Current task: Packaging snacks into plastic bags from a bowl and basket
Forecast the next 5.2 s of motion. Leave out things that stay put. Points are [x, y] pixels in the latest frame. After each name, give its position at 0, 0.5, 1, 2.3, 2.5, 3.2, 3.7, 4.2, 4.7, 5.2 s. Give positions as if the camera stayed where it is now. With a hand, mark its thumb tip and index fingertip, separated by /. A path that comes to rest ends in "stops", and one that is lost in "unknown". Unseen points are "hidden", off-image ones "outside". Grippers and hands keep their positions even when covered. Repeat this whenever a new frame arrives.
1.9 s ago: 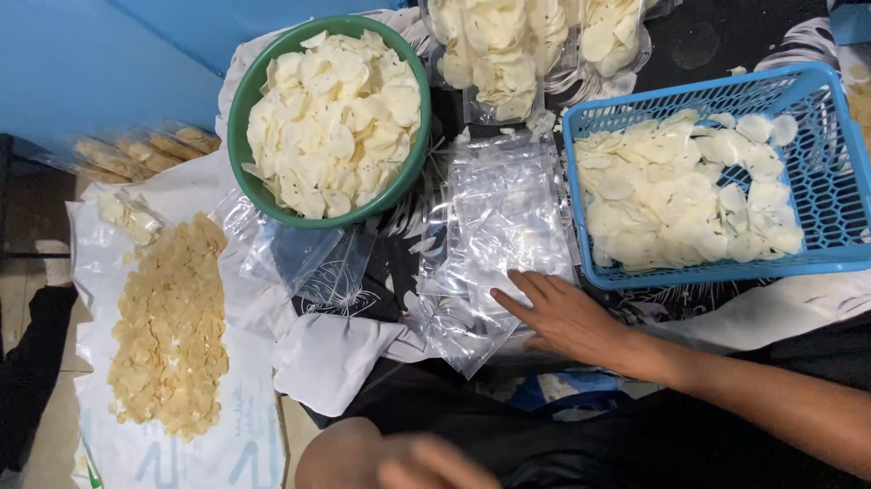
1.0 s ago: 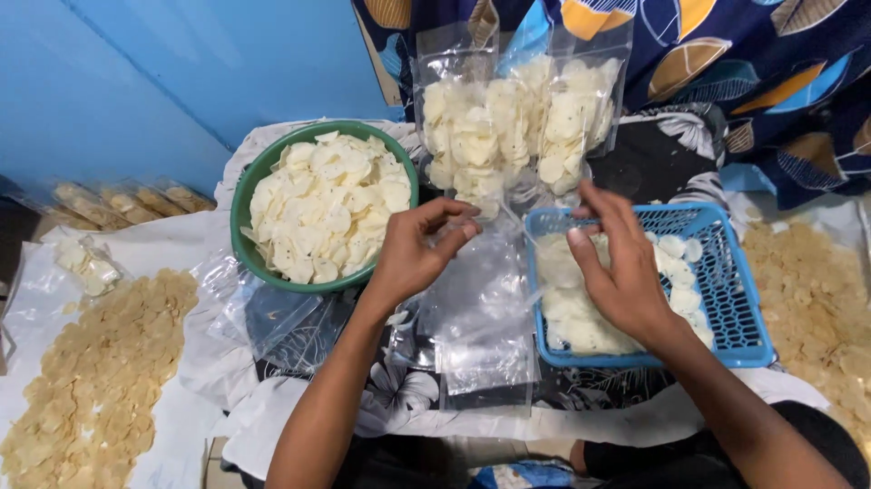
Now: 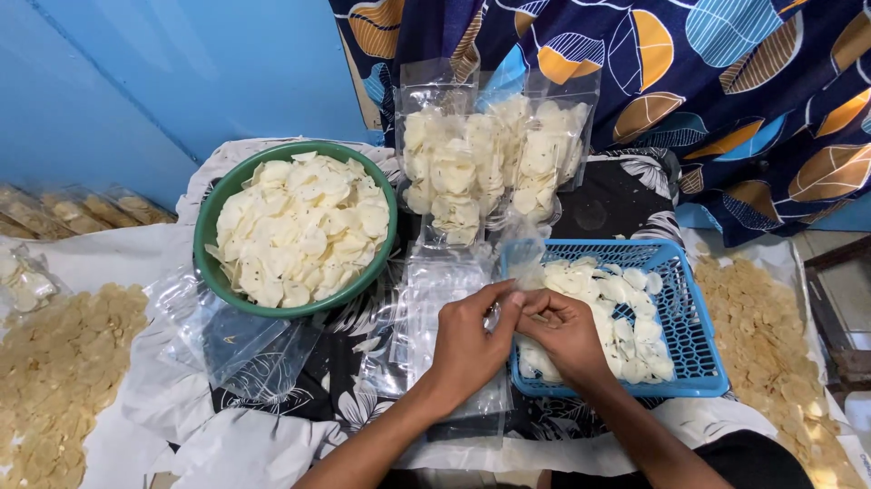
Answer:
clear plastic zip bag: [521, 265] [507, 258] [479, 265] [559, 349] [547, 388] [505, 310] [494, 339] [484, 301] [443, 284] [452, 289]
left hand: [517, 299]/[513, 285] [508, 299]/[514, 298] [486, 292]/[481, 310] [574, 427]/[578, 377] [480, 407]/[532, 311] [471, 321]/[443, 280] [453, 363]/[481, 278] [491, 329]/[463, 264] [475, 302]/[446, 266] [471, 303]/[433, 261]
right hand: [513, 312]/[524, 318] [521, 308]/[539, 313] [509, 319]/[503, 293] [507, 310]/[499, 271] [483, 375]/[476, 341] [564, 331]/[536, 292] [539, 390]/[534, 390] [569, 360]/[523, 320] [631, 337]/[636, 311] [576, 301]/[568, 279]

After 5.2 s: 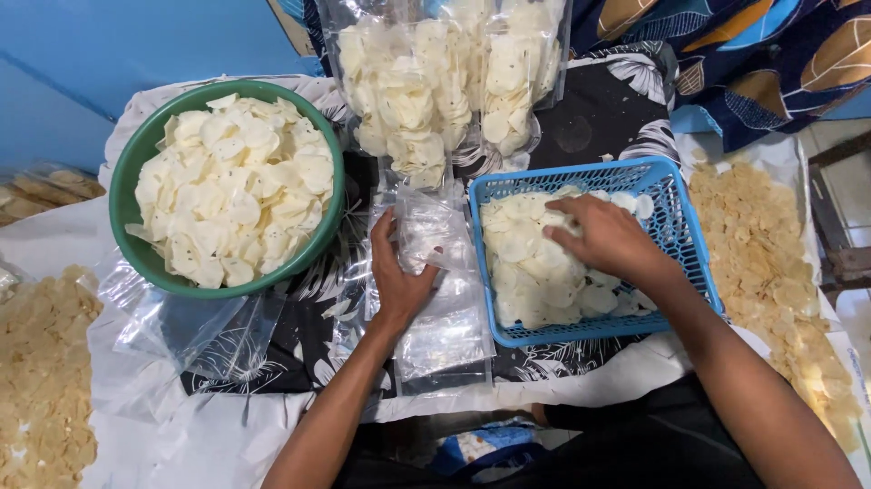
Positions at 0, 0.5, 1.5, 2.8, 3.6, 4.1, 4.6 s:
clear plastic zip bag: [422, 234] [445, 242] [469, 245] [467, 249] [483, 251] [466, 240] [462, 237]
left hand: [442, 249]/[393, 207] [441, 264]/[405, 214] [452, 270]/[420, 217] [469, 269]/[422, 217] [468, 273]/[433, 219] [463, 265]/[416, 215] [460, 263]/[413, 215]
right hand: [560, 235]/[551, 210] [553, 236]/[544, 218] [537, 225]/[523, 207] [516, 281]/[509, 281] [561, 226]/[537, 211] [532, 281]/[539, 221] [570, 241]/[561, 209]

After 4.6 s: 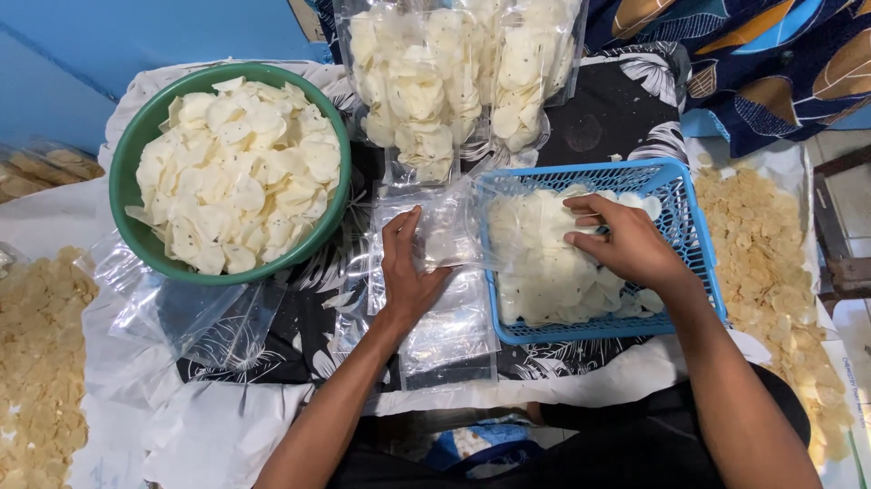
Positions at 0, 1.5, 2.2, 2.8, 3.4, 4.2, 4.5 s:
clear plastic zip bag: [470, 231] [477, 232] [470, 230] [472, 230] [476, 234] [442, 209] [452, 221]
left hand: [467, 257]/[421, 207] [471, 256]/[430, 207] [469, 254]/[423, 203] [470, 254]/[426, 205] [472, 256]/[432, 207] [443, 248]/[418, 205] [470, 263]/[424, 203]
right hand: [578, 238]/[570, 205] [583, 198]/[572, 189] [562, 226]/[558, 209] [581, 215]/[577, 192] [562, 222]/[579, 199] [556, 223]/[550, 207] [532, 235]/[522, 214]

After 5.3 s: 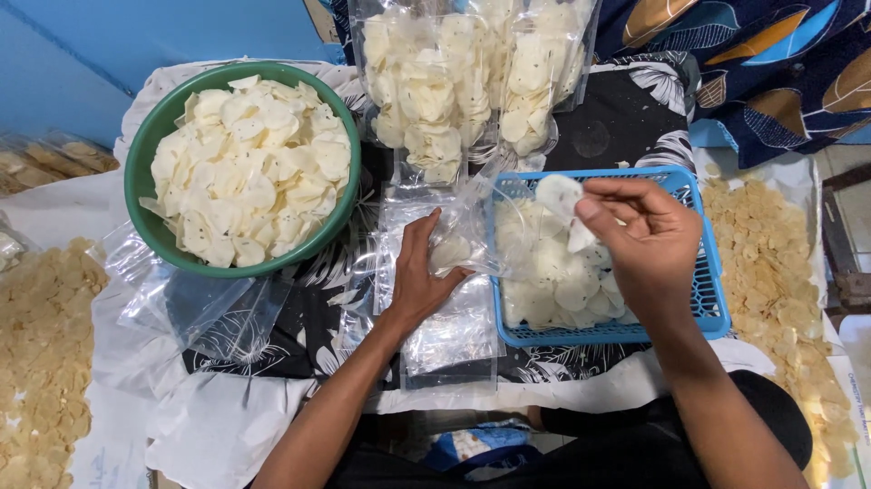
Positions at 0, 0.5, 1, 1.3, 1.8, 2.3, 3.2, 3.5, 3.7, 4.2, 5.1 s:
clear plastic zip bag: [476, 234] [479, 236] [456, 221] [443, 213] [457, 232] [464, 239] [468, 241] stops
small white chip: hidden hidden hidden hidden [577, 220] [571, 202] hidden hidden hidden hidden hidden
left hand: [479, 266]/[440, 208] [480, 266]/[441, 208] [468, 253]/[426, 197] [449, 247]/[415, 200] [461, 264]/[422, 208] [470, 261]/[430, 213] [465, 273]/[429, 216] [467, 269]/[428, 215] [466, 269]/[429, 215] [466, 265]/[430, 210] [470, 270]/[433, 218]
right hand: [579, 206]/[590, 183] [543, 200]/[524, 193] [580, 208]/[575, 196] [567, 265]/[564, 231] [578, 229]/[579, 216] [585, 205]/[583, 196] [516, 247]/[519, 229] [517, 247]/[511, 224] [537, 236]/[528, 221] [544, 261]/[548, 231] [584, 204]/[572, 184]

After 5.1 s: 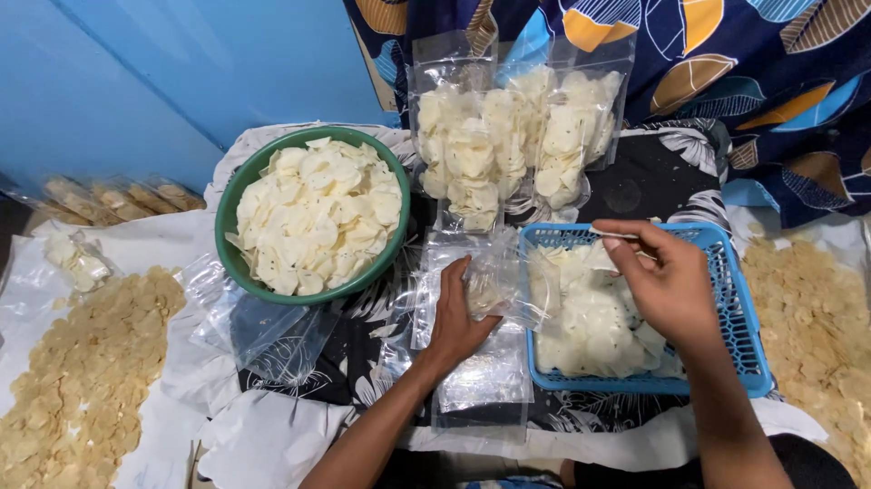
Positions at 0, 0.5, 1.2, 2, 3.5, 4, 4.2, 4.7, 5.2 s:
clear plastic zip bag: [506, 283] [506, 284] [505, 283] [478, 263] [506, 281] [505, 281] [501, 279] [457, 249] [483, 269]
round white chip: [612, 235] [542, 261] [515, 286] hidden hidden hidden hidden hidden hidden
left hand: [505, 308]/[472, 258] [506, 306]/[472, 259] [506, 307]/[472, 259] [493, 296]/[455, 254] [503, 312]/[472, 262] [504, 311]/[473, 258] [501, 306]/[470, 252] [490, 287]/[443, 246] [507, 304]/[466, 241]
right hand: [610, 249]/[599, 231] [570, 275]/[547, 261] [567, 259]/[561, 233] [575, 313]/[573, 300] [558, 264]/[555, 246] [545, 264]/[538, 248] [552, 266]/[543, 252] [563, 267]/[550, 259] [515, 329]/[523, 238]

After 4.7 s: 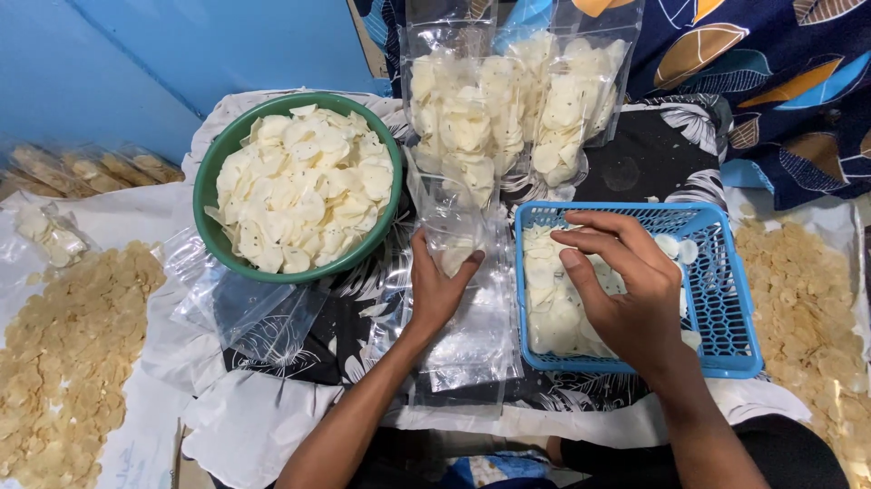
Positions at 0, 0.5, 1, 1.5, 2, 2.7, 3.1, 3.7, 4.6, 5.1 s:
clear plastic zip bag: [452, 224] [479, 245] [514, 263] [512, 258] [504, 247] [497, 252] [508, 256] [508, 262] [488, 237] [501, 255]
pointed white chip: hidden hidden hidden hidden hidden [617, 239] [619, 210] hidden hidden hidden
left hand: [485, 264]/[437, 221] [503, 282]/[461, 216] [519, 319]/[493, 217] [498, 302]/[496, 212] [513, 296]/[479, 213] [494, 285]/[485, 214] [491, 297]/[492, 218] [493, 299]/[491, 221] [499, 276]/[473, 204] [493, 289]/[483, 215]
right hand: [565, 244]/[553, 235] [513, 307]/[525, 212] [504, 327]/[530, 214] [515, 337]/[535, 221] [603, 312]/[607, 273] [617, 253]/[617, 236] [619, 231]/[625, 224] [543, 260]/[546, 244] [611, 248]/[604, 237] [627, 239]/[625, 230]

